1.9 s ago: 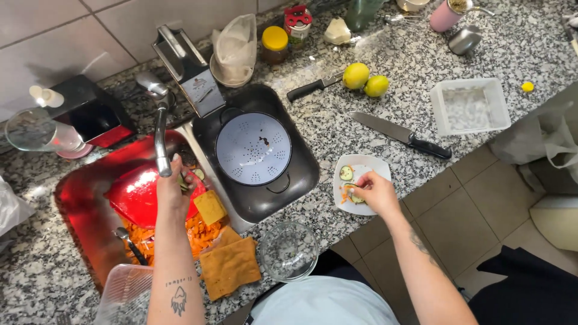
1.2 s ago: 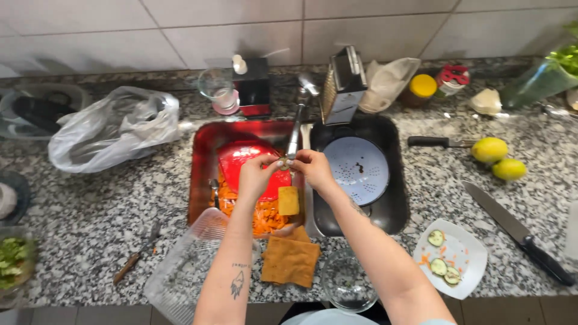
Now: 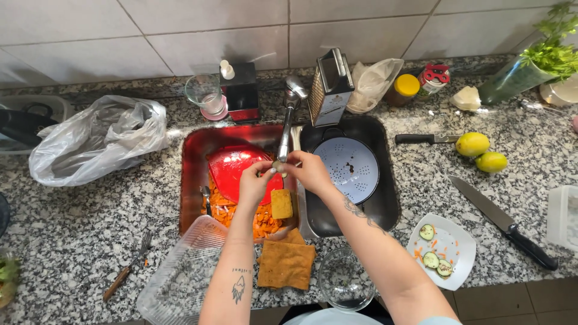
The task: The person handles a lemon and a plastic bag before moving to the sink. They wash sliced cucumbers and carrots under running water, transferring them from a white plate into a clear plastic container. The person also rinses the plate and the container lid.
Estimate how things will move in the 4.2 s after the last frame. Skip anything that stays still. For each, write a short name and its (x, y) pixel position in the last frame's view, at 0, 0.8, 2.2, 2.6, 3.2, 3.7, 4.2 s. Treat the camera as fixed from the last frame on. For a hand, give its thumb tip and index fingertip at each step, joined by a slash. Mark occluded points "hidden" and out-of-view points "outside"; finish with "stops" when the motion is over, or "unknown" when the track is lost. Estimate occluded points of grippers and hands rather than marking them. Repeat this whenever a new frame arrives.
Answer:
stack of cucumber slices: hidden hidden hidden (289, 161) (292, 175) (275, 181) (270, 179)
cucumber slice: (431, 260) (431, 260) (431, 260) (431, 260) (438, 262) (299, 173) (285, 170)
left hand: (275, 170)/(275, 162) (280, 163)/(275, 158) (270, 159)/(280, 167) (284, 162)/(286, 165) (297, 155)/(296, 157) (284, 169)/(279, 166) (267, 163)/(271, 164)
right hand: (280, 168)/(284, 161) (290, 165)/(289, 155) (286, 166)/(287, 163) (315, 181)/(319, 180) (437, 268)/(447, 264) (306, 173)/(304, 167) (290, 163)/(286, 156)

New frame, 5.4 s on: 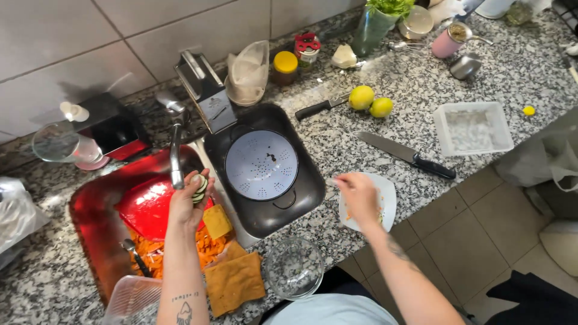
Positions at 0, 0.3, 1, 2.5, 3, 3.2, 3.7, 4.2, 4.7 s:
stack of cucumber slices: (199, 189) (197, 188) hidden hidden hidden hidden hidden (200, 188) (187, 192)
cucumber slice: (355, 191) (356, 192) (184, 192) (186, 187) (187, 191) (187, 190) (188, 186) hidden hidden
cucumber slice: (373, 216) (373, 216) (373, 216) (373, 216) (373, 216) (373, 216) (373, 216) (373, 216) (367, 198)
left hand: (199, 179)/(195, 175) (198, 180)/(195, 170) (178, 193)/(175, 188) (182, 189)/(178, 186) (179, 185)/(179, 184) (180, 189)/(175, 183) (180, 185)/(176, 180) (197, 188)/(194, 181) (185, 184)/(187, 182)
right hand: (333, 181)/(336, 180) (354, 200)/(361, 187) (185, 194)/(183, 191) (189, 179)/(185, 179) (192, 188)/(184, 188) (197, 183)/(191, 172) (192, 185)/(190, 177) (312, 193)/(311, 187) (364, 205)/(372, 196)

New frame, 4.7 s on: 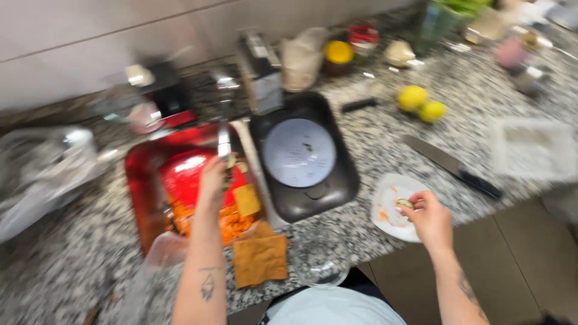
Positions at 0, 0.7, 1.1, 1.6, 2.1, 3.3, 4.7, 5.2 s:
white square plate: (398, 207) (398, 207) (398, 207) (398, 207) (398, 207) (398, 207) (241, 174) (237, 184)
stack of cucumber slices: (229, 168) hidden hidden hidden hidden hidden (190, 184) (171, 215)
cucumber slice: (406, 204) (227, 160) (227, 161) (226, 160) (224, 164) (219, 161) hidden hidden
left hand: (229, 160)/(231, 158) (227, 165)/(220, 167) (224, 163)/(223, 164) (222, 165)/(222, 164) (220, 168)/(218, 169) (214, 166)/(214, 164) (183, 189)/(187, 187) (164, 217)/(169, 214)
right hand: (402, 210)/(412, 202) (230, 156)/(229, 155) (230, 159)/(232, 157) (230, 156)/(229, 157) (237, 161)/(236, 157) (235, 169)/(237, 155) (273, 169)/(272, 158) (263, 160)/(261, 156)

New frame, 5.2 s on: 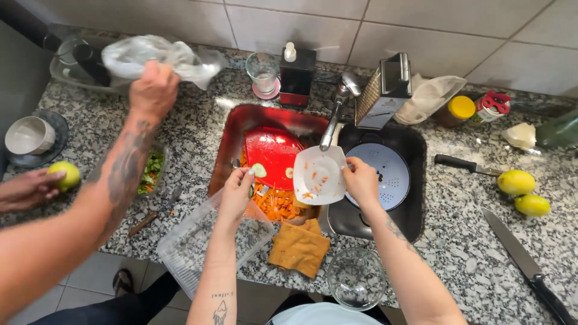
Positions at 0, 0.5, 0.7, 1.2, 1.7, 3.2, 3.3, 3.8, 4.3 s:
white square plate: (321, 175) (305, 158) (306, 159) (312, 150) (319, 155) (300, 149) (306, 152) (308, 146) (311, 146)
stack of cucumber slices: (257, 172) (261, 171) (264, 174) (274, 185) (269, 181) hidden hidden hidden hidden
left hand: (252, 170)/(256, 171) (256, 171)/(259, 171) (259, 173)/(264, 173) (268, 166)/(272, 174) (263, 161)/(272, 154) (286, 151)/(288, 157) (291, 155)/(291, 162) (290, 152)/(289, 160) (288, 148)/(289, 158)
right hand: (347, 166)/(345, 162) (332, 158)/(331, 154) (326, 157)/(327, 157) (336, 162)/(339, 154) (340, 170)/(346, 164) (307, 168)/(308, 151) (308, 164)/(308, 145) (303, 182)/(299, 163) (303, 186)/(296, 167)

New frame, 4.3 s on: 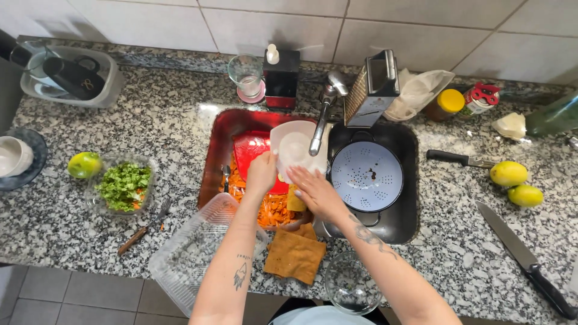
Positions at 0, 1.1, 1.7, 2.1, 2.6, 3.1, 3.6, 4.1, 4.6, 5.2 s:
white square plate: (299, 150) (312, 168) (377, 194) (388, 217) outside (557, 170) stops
clear ribbed plastic container: (202, 255) (202, 255) (202, 255) (202, 255) (202, 255) (202, 255) (214, 259) (231, 237) (369, 235) (476, 265)
stack of cucumber slices: hidden hidden hidden (398, 200) outside (549, 163) stops
left hand: (276, 153)/(277, 162) (277, 169)/(279, 181) (347, 184)/(349, 182) (409, 215)/(411, 214) (429, 190)/(424, 191) (423, 221)/(417, 220) (230, 315)/(218, 309) (191, 291)/(181, 275) (223, 223)/(202, 205) (274, 201)/(257, 188)
right hand: (293, 191)/(285, 172) (338, 167)/(339, 161) (408, 205)/(410, 193) (413, 231)/(413, 224) outside outside (408, 252)/(398, 250) (284, 239)/(291, 215) (417, 258)/(413, 235) (518, 310)/(513, 302)

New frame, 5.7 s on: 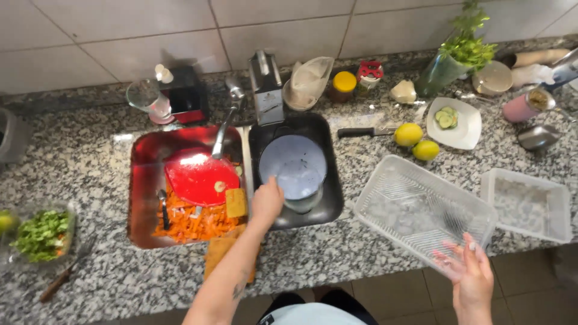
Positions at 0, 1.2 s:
clear ribbed plastic container: (424, 215) (369, 230)
clear glass bowl: (299, 185) (289, 171)
left hand: (276, 187)/(273, 182) (240, 136)/(229, 93)
right hand: (471, 242)/(466, 235) (468, 279)/(475, 272)

